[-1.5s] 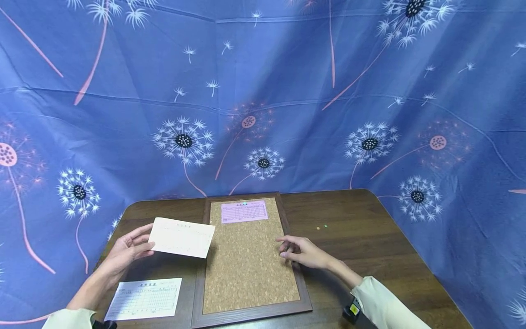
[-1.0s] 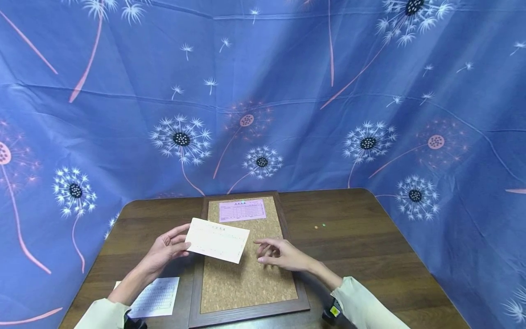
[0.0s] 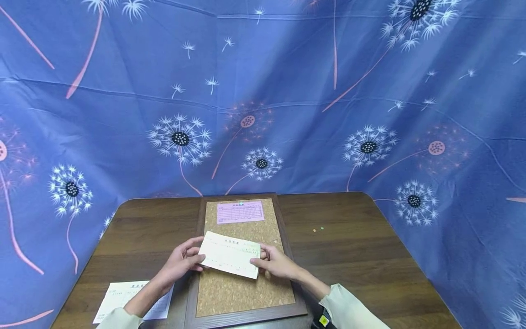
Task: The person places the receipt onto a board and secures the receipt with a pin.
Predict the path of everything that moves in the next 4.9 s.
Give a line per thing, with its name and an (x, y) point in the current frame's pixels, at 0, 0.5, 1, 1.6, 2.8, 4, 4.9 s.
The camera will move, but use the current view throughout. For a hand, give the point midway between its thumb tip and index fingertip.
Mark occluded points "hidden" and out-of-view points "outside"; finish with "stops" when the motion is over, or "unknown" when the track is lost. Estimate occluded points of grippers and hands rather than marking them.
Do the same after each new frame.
pale yellow receipt: (230, 254) (236, 253) (237, 248) (239, 241) stops
left hand: (208, 249) (215, 255) (217, 252) (219, 242) (223, 243) stops
right hand: (253, 256) (259, 255) (265, 244) (266, 233) (267, 238) (274, 246) (307, 227)

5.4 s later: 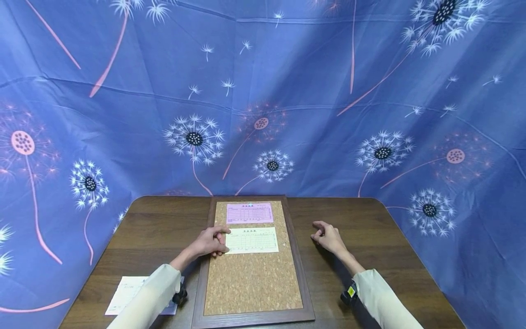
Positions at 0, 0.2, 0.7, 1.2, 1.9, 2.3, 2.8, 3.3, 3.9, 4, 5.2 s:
orange push pin: hidden hidden hidden (330, 237) hidden hidden hidden (309, 247) (306, 245) (306, 245) hidden
right hand: (319, 231) (320, 229) (330, 231) (337, 239) (334, 242) (324, 245) (314, 251) (316, 251) (312, 250) stops

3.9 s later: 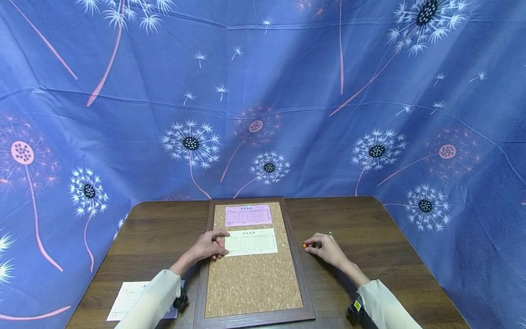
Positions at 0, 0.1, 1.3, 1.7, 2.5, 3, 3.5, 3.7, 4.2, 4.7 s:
right hand: (311, 249) (310, 249) (308, 247) (308, 249) (308, 248) (307, 246) (308, 243) (306, 242) (292, 235) (262, 232)

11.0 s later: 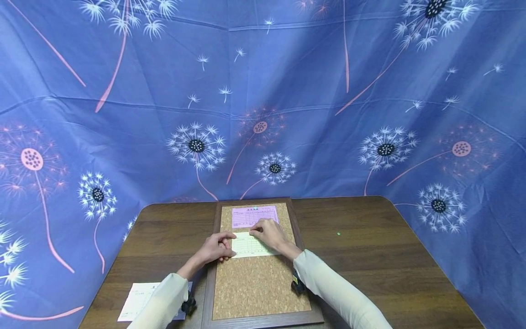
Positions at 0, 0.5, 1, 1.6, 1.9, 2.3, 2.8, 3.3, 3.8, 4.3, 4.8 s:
left hand: (239, 249) (239, 248) (239, 248) (240, 248) (239, 249) (240, 249) (239, 249) (240, 248) (240, 267) (214, 276) (163, 278)
right hand: (254, 235) (254, 235) (254, 235) (255, 235) (255, 236) (256, 236) (256, 236) (256, 237) (265, 253) (294, 265) (303, 269)

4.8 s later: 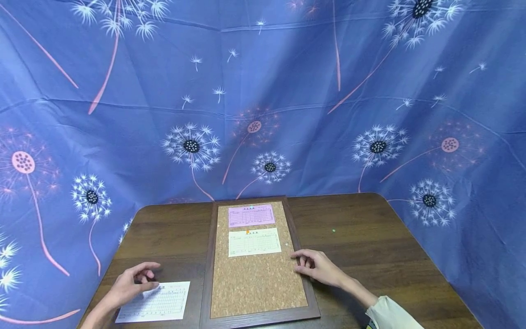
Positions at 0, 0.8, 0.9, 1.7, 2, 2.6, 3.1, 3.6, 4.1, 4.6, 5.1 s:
white receipt: (155, 302) (154, 302) (154, 301) (156, 301) (157, 299) (158, 298) (158, 296) (157, 296) (156, 292) (155, 290) (159, 281)
left hand: (160, 279) (141, 290) (141, 291) (138, 296) (140, 296) (142, 294) (140, 293) (138, 297) (136, 300) (133, 290) (138, 283)

